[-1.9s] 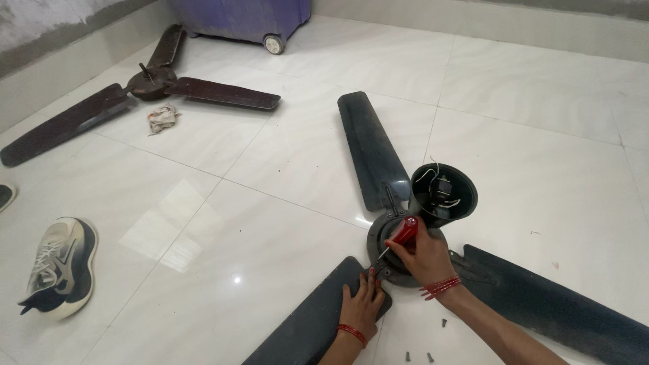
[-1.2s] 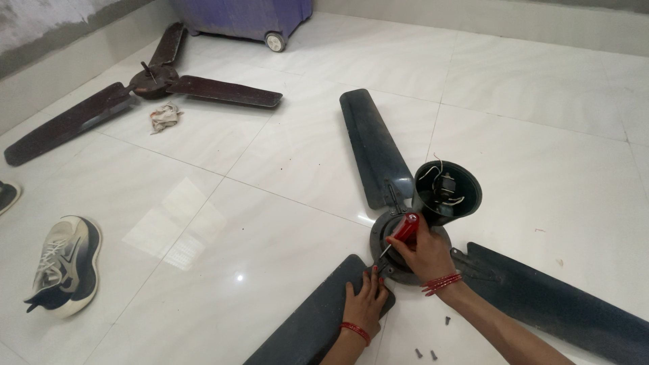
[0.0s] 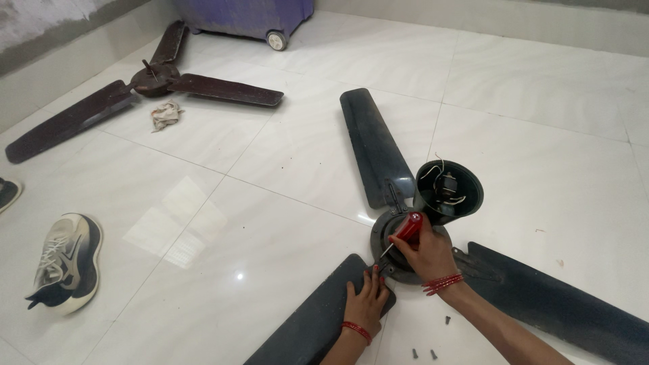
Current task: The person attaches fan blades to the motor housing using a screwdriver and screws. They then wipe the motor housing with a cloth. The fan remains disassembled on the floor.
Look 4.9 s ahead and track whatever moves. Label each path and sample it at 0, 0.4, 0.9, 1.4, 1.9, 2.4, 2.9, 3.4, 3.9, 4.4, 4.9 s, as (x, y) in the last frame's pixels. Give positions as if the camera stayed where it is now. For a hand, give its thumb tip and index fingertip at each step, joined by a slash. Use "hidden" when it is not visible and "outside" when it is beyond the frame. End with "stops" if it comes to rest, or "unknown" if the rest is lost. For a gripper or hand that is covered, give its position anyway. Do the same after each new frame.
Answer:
red-handled screwdriver: (404, 231) (405, 231) (405, 231) (406, 230) (405, 235) (406, 234) (394, 226) (394, 235) (394, 231) (396, 230) (391, 236)
right hand: (392, 239)/(417, 214) (393, 239)/(418, 216) (394, 238)/(417, 217) (393, 239)/(416, 213) (393, 243)/(419, 215) (398, 242)/(408, 213) (388, 238)/(395, 205) (391, 244)/(399, 209) (388, 233)/(391, 209) (399, 231)/(391, 209) (388, 228)/(389, 220)

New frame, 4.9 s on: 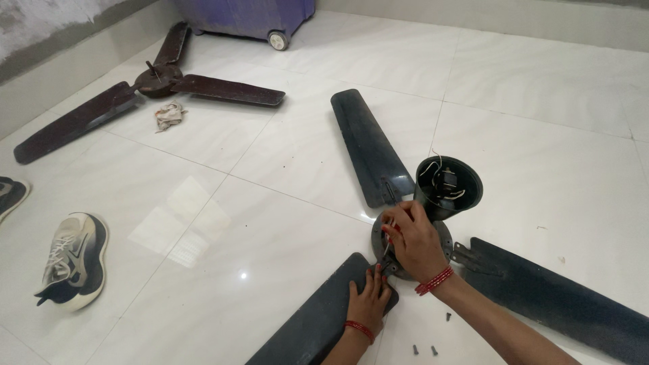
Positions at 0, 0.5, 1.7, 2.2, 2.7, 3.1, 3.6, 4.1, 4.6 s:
red-handled screwdriver: (389, 233) (388, 230) (393, 229) (390, 234) (389, 232) (401, 231) (401, 241) stops
right hand: (387, 226)/(388, 217) (386, 232)/(382, 211) (395, 220)/(390, 208) (389, 217)/(389, 214) (398, 225)/(389, 213) (395, 224)/(404, 212) (393, 233)/(401, 226) (391, 238)/(401, 222) (403, 233)/(400, 214)

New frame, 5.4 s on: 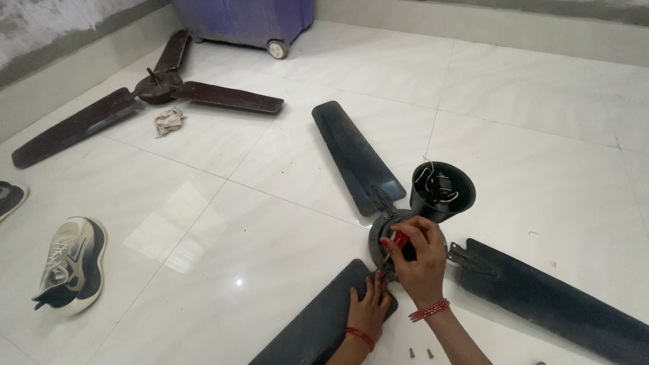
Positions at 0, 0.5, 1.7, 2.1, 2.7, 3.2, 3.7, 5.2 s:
red-handled screwdriver: (398, 241) (397, 239) (383, 234) (411, 246) (418, 306) (410, 323) (412, 330) (412, 330)
dark green fan blade: (315, 323) (316, 323) (319, 321) (317, 323) (318, 319) (324, 315) (330, 310) (325, 312)
right hand: (387, 240)/(396, 227) (391, 242)/(399, 228) (382, 234)/(378, 217) (407, 242)/(412, 228) (391, 339)/(387, 332) (383, 348)/(386, 346) (398, 306)/(394, 297) (380, 268)/(377, 261)

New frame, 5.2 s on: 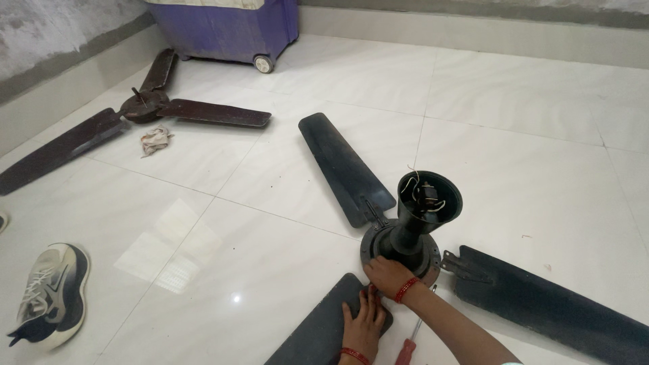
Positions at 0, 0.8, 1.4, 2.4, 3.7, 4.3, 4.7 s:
dark green fan blade: (321, 328) (322, 329) (321, 330) (319, 334) (304, 342) stops
left hand: (377, 328)/(379, 304) (378, 330)/(379, 307) (378, 330)/(379, 307) (379, 329)/(379, 306) (365, 330)/(358, 305) stops
right hand: (375, 280)/(372, 273) (372, 282)/(372, 277) (376, 284)/(371, 278) (372, 278)/(370, 274) (398, 336)/(386, 325) (381, 283)/(366, 256) (386, 286)/(368, 265)

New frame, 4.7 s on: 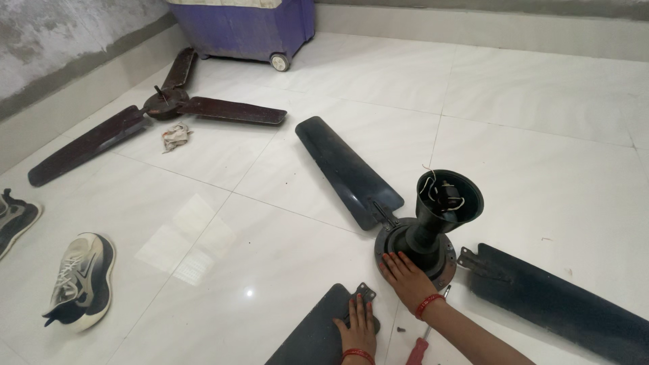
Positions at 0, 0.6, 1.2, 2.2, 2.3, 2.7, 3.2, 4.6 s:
red-handled screwdriver: (423, 341) (423, 341) (423, 341) (429, 262) (426, 254) stops
dark green fan blade: (316, 333) (315, 334) hidden (300, 341) stops
left hand: (374, 327)/(368, 303) (371, 331)/(368, 306) (382, 350)/(390, 297) (380, 344)/(392, 297) stops
right hand: (399, 285)/(381, 263) (396, 292)/(388, 274) (435, 309)/(417, 286) (424, 274)/(429, 245) (419, 262)/(430, 237) (413, 259)/(426, 234) (414, 260)/(427, 237) (416, 262)/(423, 240)

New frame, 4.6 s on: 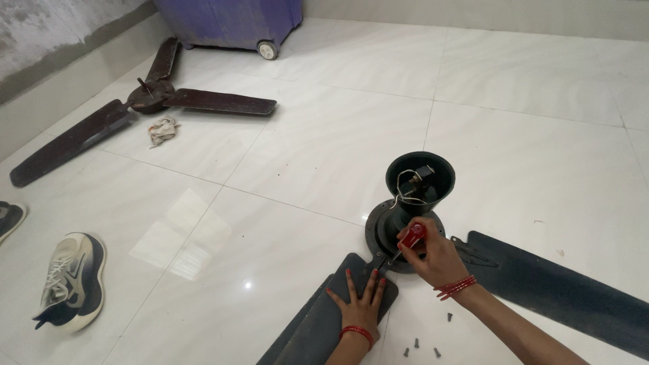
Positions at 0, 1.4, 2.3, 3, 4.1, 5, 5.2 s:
right hand: (402, 245)/(409, 224) (403, 242)/(407, 220) (404, 242)/(408, 222) (398, 253)/(402, 231) (416, 240)/(412, 221) (393, 249)/(397, 232) (405, 243)/(403, 221)

